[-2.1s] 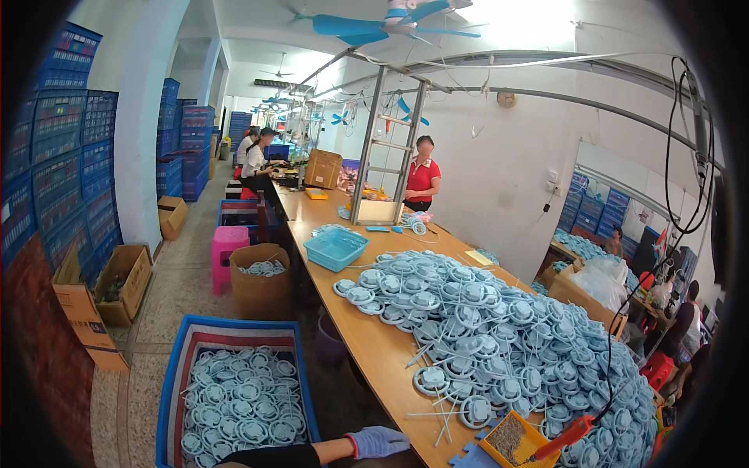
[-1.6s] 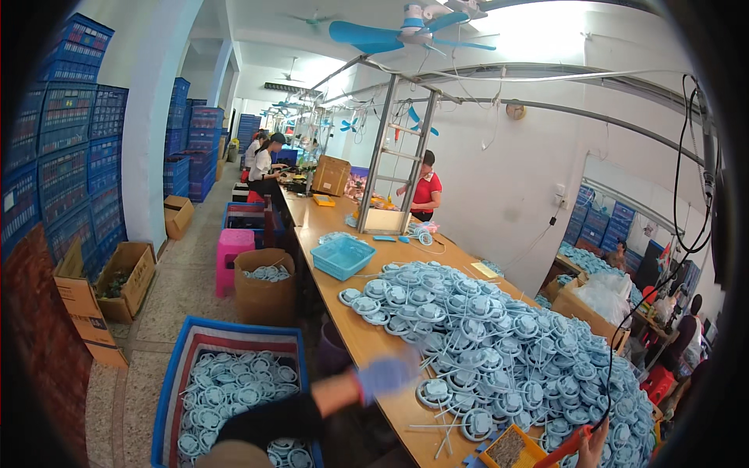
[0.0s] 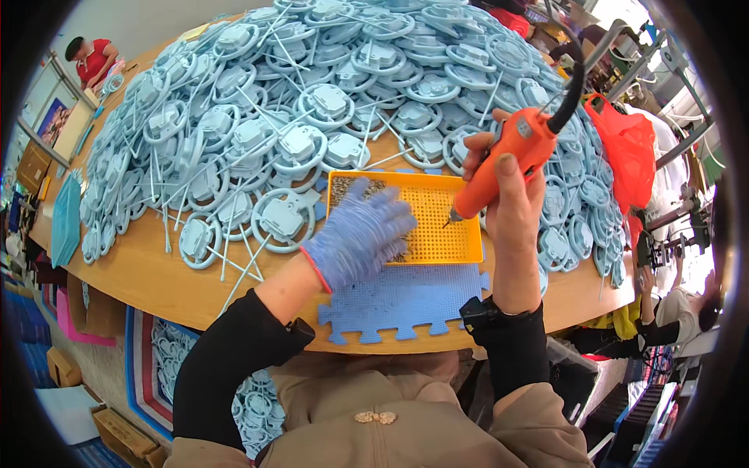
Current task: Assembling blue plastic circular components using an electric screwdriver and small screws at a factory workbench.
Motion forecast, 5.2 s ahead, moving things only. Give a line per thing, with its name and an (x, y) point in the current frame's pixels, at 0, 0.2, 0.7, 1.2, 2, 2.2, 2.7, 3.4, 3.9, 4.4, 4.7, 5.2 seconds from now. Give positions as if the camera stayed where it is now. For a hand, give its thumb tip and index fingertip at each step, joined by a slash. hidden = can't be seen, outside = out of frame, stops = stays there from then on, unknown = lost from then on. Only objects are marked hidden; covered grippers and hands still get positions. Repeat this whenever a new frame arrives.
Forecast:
orange electric screwdriver: (506, 161) (504, 174) (492, 166) (504, 166) (526, 177) (502, 245) (450, 283) (431, 307) (357, 350) (387, 353) (464, 331) (442, 354)
light blue plastic wheel with stem: (283, 219) (283, 219) (283, 219) (285, 218) (307, 271) (359, 306) (359, 310) (350, 327) (222, 408) (278, 349) (334, 312) (335, 302)
left hand: (397, 244)/(404, 223) (413, 274)/(420, 246) (398, 257)/(398, 226) (312, 246)/(298, 206) (314, 286)/(297, 235) (373, 326)/(363, 274) (379, 324)/(361, 272) (370, 346)/(353, 291) (234, 411)/(206, 381) (291, 360)/(261, 315) (365, 331)/(365, 285) (373, 336)/(371, 320)
right hand: (500, 152)/(496, 114) (480, 180)/(496, 134) (458, 178)/(463, 165) (462, 164)/(466, 161) (493, 173)/(488, 160) (498, 245)/(472, 211) (395, 307)/(397, 270) (438, 320)/(414, 279) (431, 335)/(389, 288) (462, 324)/(409, 282) (520, 307)/(464, 274) (518, 343)/(449, 294)

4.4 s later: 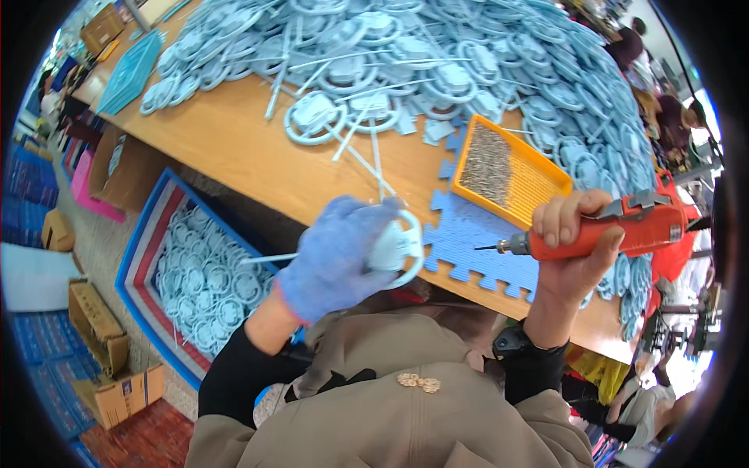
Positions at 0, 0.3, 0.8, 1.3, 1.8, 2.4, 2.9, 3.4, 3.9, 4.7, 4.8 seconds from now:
orange electric screwdriver: (606, 228) (625, 242) (627, 245) (628, 254) (607, 233) (588, 210) (585, 207) (585, 210) (575, 202) (604, 239) (611, 247)
light blue plastic wheel with stem: (387, 247) (458, 230) (462, 221) (462, 221) (461, 224) (460, 227) (459, 225) (460, 227) (455, 225) hidden hidden
left hand: (389, 267)/(391, 202) (470, 262)/(497, 214) (481, 268)/(490, 249) (484, 269)/(495, 253) (474, 261)/(480, 222) (470, 250)/(478, 199) (471, 252)/(477, 193) (472, 254)/(478, 194) (471, 252)/(475, 198) (316, 278)/(314, 284) (323, 278)/(322, 283)
right hand: (626, 237)/(585, 203) (641, 250)/(607, 218) (647, 266)/(607, 223) (646, 288)/(607, 236) (608, 265)/(570, 214) (583, 224)/(547, 190) (578, 221)/(552, 187) (565, 224)/(545, 192) (555, 211)/(531, 191) (618, 248)/(590, 218) (623, 258)/(598, 229)

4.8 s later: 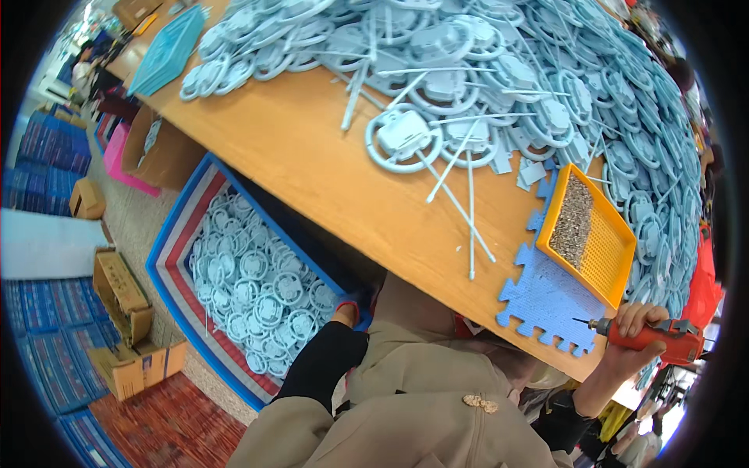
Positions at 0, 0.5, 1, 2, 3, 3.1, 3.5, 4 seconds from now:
orange electric screwdriver: (655, 337) (674, 340) (690, 298) (650, 306) (642, 318) (640, 319) (676, 307) (668, 264)
light blue plastic wheel with stem: hidden hidden hidden (523, 123) (542, 234) (543, 247) (542, 302) (542, 302)
blue crate with striped liner: (252, 281) (251, 272) (246, 267) (308, 302) stops
left hand: (366, 288)/(363, 291) (397, 249)/(394, 246) (362, 271)/(362, 262) (551, 135)/(553, 101) (520, 125)/(542, 83) (541, 144)/(581, 106) (524, 330)/(571, 299) (528, 322)/(562, 280)
right hand: (661, 351)/(650, 315) (671, 359)/(662, 327) (691, 322)/(680, 281) (627, 303)/(633, 285) (626, 338)/(636, 305) (622, 339)/(642, 306) (670, 304)/(663, 279) (664, 254)/(655, 237)

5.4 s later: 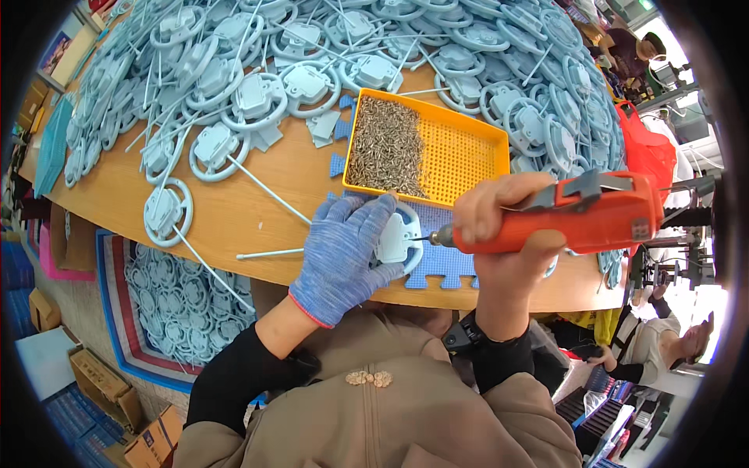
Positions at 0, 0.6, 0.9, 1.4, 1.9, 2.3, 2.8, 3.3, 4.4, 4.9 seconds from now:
orange electric screwdriver: (559, 216) (526, 215) (519, 199) (566, 144) (553, 132) (547, 130) (576, 195) (508, 193) (572, 197) (579, 187)
light blue plastic wheel with stem: (167, 212) (167, 212) (167, 212) (167, 212) (174, 215) (190, 239) (387, 244) (386, 247) (231, 317) hidden
left hand: (401, 264)/(391, 199) (402, 262)/(391, 199) (403, 262)/(399, 215) (176, 273)/(130, 234) (180, 221)/(139, 178) (185, 255)/(134, 213) (392, 263)/(381, 188) (392, 265)/(376, 187) (267, 302)/(244, 270) (254, 156)/(213, 111)
right hand: (582, 244)/(516, 183) (493, 242)/(466, 196) (505, 225)/(470, 184) (560, 132)/(531, 114) (532, 119)/(524, 111) (530, 116)/(517, 111) (600, 215)/(531, 153) (453, 222)/(438, 179) (592, 207)/(545, 161) (591, 195)/(547, 149)

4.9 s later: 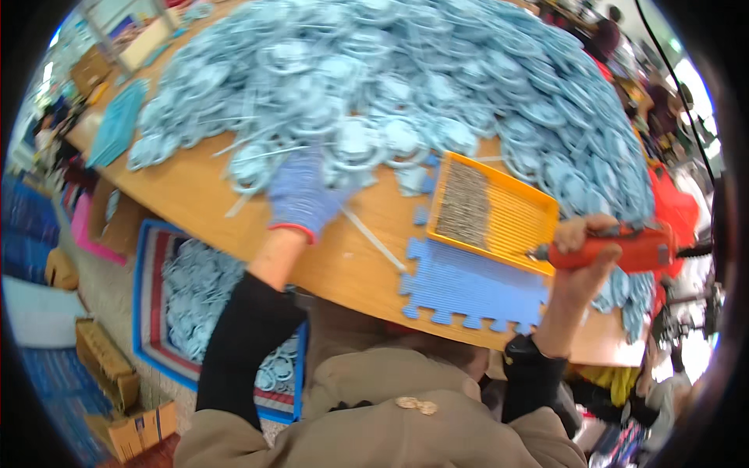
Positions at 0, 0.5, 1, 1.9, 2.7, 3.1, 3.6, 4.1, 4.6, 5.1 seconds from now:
orange electric screwdriver: (611, 248) (598, 202) (596, 202) (567, 256) (614, 223) (603, 208) (600, 206) (599, 207) (607, 255) (571, 275)
light blue plastic wheel with stem: (318, 178) (347, 237) (455, 286) (455, 281) hidden hidden hidden hidden hidden hidden
light blue plastic wheel with stem: (356, 143) (356, 143) (356, 143) (356, 143) (356, 143) (355, 149) (351, 168) (442, 276) (453, 281) (451, 284)
left hand: (344, 191)/(312, 141) (356, 263)/(360, 199) (447, 321)/(486, 282) (468, 298)/(468, 239) (303, 317)/(301, 269) (349, 163)/(367, 110) (340, 182)/(364, 122) (435, 296)/(466, 256) (457, 303)/(476, 240) (461, 304)/(473, 240)
right hand: (618, 254)/(591, 219) (588, 191)/(577, 182) (586, 192)/(576, 183) (544, 270)/(522, 238) (616, 222)/(595, 198) (592, 197)/(585, 188) (591, 194)/(581, 190) (590, 192)/(581, 189) (614, 274)/(581, 226) (545, 295)/(524, 256)

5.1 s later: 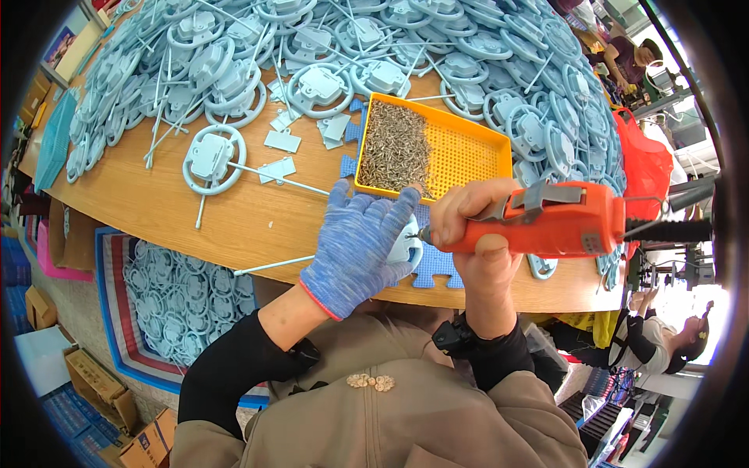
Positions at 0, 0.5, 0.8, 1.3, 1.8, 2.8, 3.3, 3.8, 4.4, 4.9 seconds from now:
orange electric screwdriver: (532, 222) (520, 205) (569, 173) (573, 146) (567, 146) (540, 200) (508, 194) (585, 253) (578, 244) (570, 219)
light blue plastic wheel with stem: (390, 241) (353, 279) hidden hidden hidden hidden hidden hidden hidden hidden
light blue plastic wheel with stem: (214, 158) (214, 158) (212, 159) (242, 158) (395, 244) (403, 244) (401, 246) (179, 322) hidden hidden
light blue plastic wheel with stem: (235, 98) (235, 98) (235, 98) (235, 98) (235, 98) (235, 98) (235, 98) (235, 98) (232, 92) (258, 129)
left hand: (407, 263)/(409, 188) (365, 290)/(366, 222) (224, 195)/(188, 145) (250, 178)/(242, 97) (389, 266)/(427, 227) (397, 254)/(411, 194) (425, 249)/(412, 193) (203, 324)/(168, 290) (249, 101)/(245, 34) (265, 134)/(266, 79)
right hand: (496, 252)/(467, 201) (513, 243)/(473, 206) (571, 180)/(531, 144) (560, 132)/(549, 125) (555, 132)/(544, 127) (518, 225)/(480, 183) (464, 216)/(471, 190) (572, 252)/(556, 220) (570, 250)/(550, 219) (560, 230)/(534, 194)

